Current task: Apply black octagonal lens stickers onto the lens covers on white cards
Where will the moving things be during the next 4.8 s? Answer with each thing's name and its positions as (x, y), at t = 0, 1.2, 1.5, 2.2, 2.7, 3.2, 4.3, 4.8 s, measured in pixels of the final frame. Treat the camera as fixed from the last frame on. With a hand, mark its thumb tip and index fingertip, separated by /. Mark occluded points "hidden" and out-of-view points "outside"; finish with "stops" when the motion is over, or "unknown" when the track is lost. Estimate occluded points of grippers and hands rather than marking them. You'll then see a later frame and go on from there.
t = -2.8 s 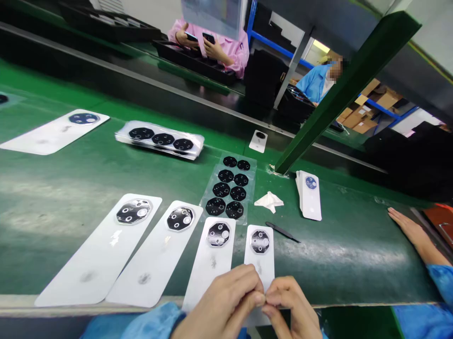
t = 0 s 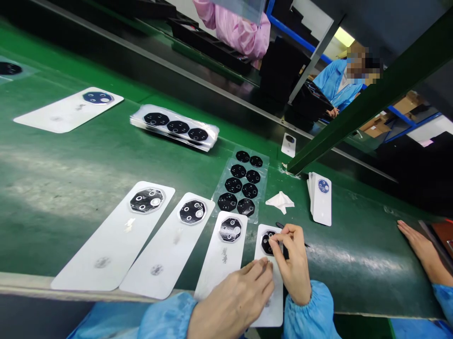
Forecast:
small black sticker piece: (270, 239) (268, 238) (284, 228) (297, 233) (282, 237) (270, 239) (277, 235) (278, 235)
left hand: (261, 288)/(268, 281) (256, 260)/(261, 256) (256, 262)/(263, 255) (228, 259)/(242, 254) (228, 288)/(241, 279) (258, 284)/(265, 272) (257, 282)/(262, 283) (255, 282)/(264, 280)
right hand: (276, 240)/(270, 243) (272, 236)/(269, 243) (292, 229)/(287, 234) (304, 225)/(307, 224) (285, 243)/(281, 239) (276, 241)/(272, 242) (285, 235)/(284, 237) (291, 231)/(280, 239)

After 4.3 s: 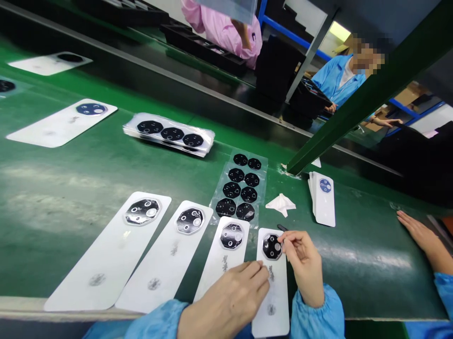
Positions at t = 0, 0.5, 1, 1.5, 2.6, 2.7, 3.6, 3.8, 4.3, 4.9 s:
small black sticker piece: (279, 240) (280, 240) (277, 243) (266, 245) (266, 245) (266, 245) (266, 247) (266, 248) (294, 237) (282, 240)
right hand: (287, 240)/(286, 243) (292, 236)/(282, 244) (282, 240)/(279, 243) (272, 244)/(269, 247) (272, 243)/(267, 248) (271, 243)/(268, 248) (275, 257)/(264, 250) (276, 261)/(264, 249) (286, 240)/(284, 236) (287, 240)/(283, 241)

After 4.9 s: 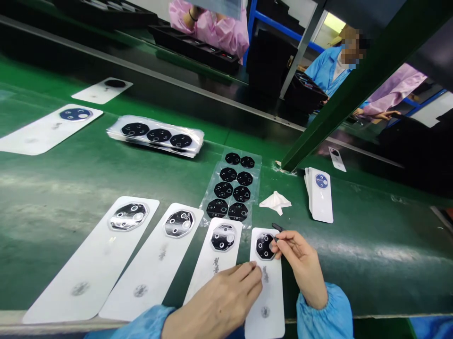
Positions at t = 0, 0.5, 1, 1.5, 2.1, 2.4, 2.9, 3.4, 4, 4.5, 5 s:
white card with octagonal lens cover: (215, 266) (215, 266) (215, 266) (215, 266) (215, 266) (216, 274) (217, 274) (221, 275) (223, 274) stops
small black sticker piece: (275, 239) (271, 244) (263, 246) (270, 234) (281, 241) (231, 256) (221, 247) (225, 241) (213, 237) (216, 234) (273, 249)
left hand: (250, 294)/(261, 285) (254, 293)/(258, 285) (255, 291)/(256, 286) (256, 288)/(258, 280) (238, 304)/(247, 295) (188, 293)/(217, 271) (190, 289)/(215, 271) (193, 289)/(213, 273) (191, 287)/(213, 274) (190, 287)/(213, 273) (187, 288)/(212, 275)
right hand: (279, 240)/(276, 240) (272, 246)/(273, 246) (269, 248)/(265, 250) (273, 236)/(270, 241) (282, 249)/(281, 243) (231, 260)/(231, 255) (227, 251)/(221, 254) (227, 243)/(224, 247) (219, 238)/(214, 244) (219, 233)/(216, 240) (273, 238)/(269, 260)

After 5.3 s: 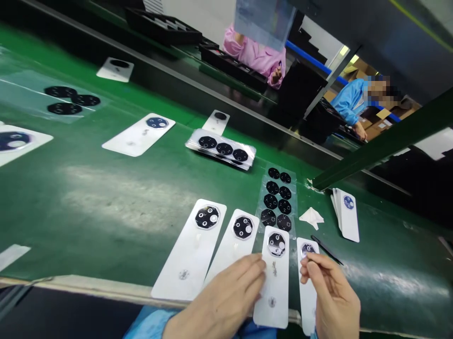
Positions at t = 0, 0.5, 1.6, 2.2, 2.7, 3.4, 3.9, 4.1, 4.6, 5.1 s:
white card with octagonal lens cover: (233, 252) (235, 262) stops
small black sticker piece: (306, 261) (256, 244) (247, 233) (239, 238) (247, 235) hidden hidden hidden hidden hidden
left hand: (254, 286)/(268, 274) (231, 283)/(243, 264) (229, 280)/(241, 262) (223, 278)/(239, 262) (220, 275)/(239, 260) (230, 279)/(243, 263) (226, 284)/(242, 261) stops
right hand: (308, 265)/(308, 259) (258, 245)/(258, 239) (250, 231)/(247, 237) (244, 240)/(238, 248) (251, 234)/(249, 239) (267, 242)/(269, 249) (254, 241)/(254, 252) (255, 237)/(247, 245) (244, 249)/(239, 254) (244, 247)/(242, 255)

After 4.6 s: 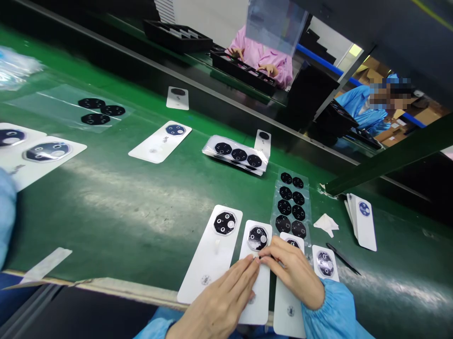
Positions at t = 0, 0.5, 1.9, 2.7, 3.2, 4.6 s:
small black sticker piece: hidden hidden hidden hidden (271, 242) (260, 245)
left hand: (249, 290)/(261, 268) (250, 291)/(262, 267) (251, 288)/(260, 266) (247, 289)/(261, 268) (251, 286)/(261, 267) (251, 281)/(259, 264)
right hand: (263, 255)/(258, 260) (263, 253)/(261, 261) (266, 260)/(253, 244) (273, 242)/(268, 231) (275, 242)/(268, 241) (268, 245)/(258, 249)

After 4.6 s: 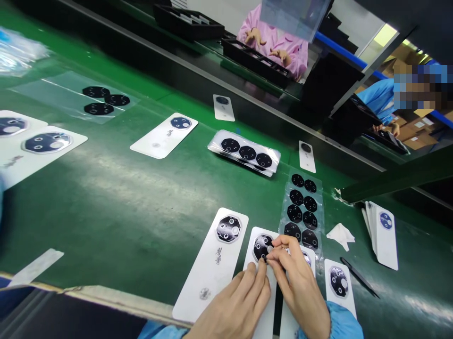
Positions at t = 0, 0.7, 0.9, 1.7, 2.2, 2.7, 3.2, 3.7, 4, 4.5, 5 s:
white card with octagonal lens cover: (259, 282) (259, 283) (260, 282) (259, 281) (259, 281) (260, 282) (261, 283) (262, 281) (264, 282) (265, 283) (266, 289)
small black sticker piece: (267, 258) (269, 251) (270, 250) hidden hidden (267, 256) (272, 253) (309, 261) (301, 274) (309, 277) (292, 270)
right hand: (277, 260)/(265, 263) (275, 254)/(266, 263) (279, 251)/(271, 256) (274, 257)/(265, 266) (277, 254)/(267, 265) (280, 258)/(269, 262) (278, 253)/(269, 259) (313, 257)/(306, 274) (304, 263)/(302, 287) (306, 279)/(306, 275) (297, 266)/(289, 271)

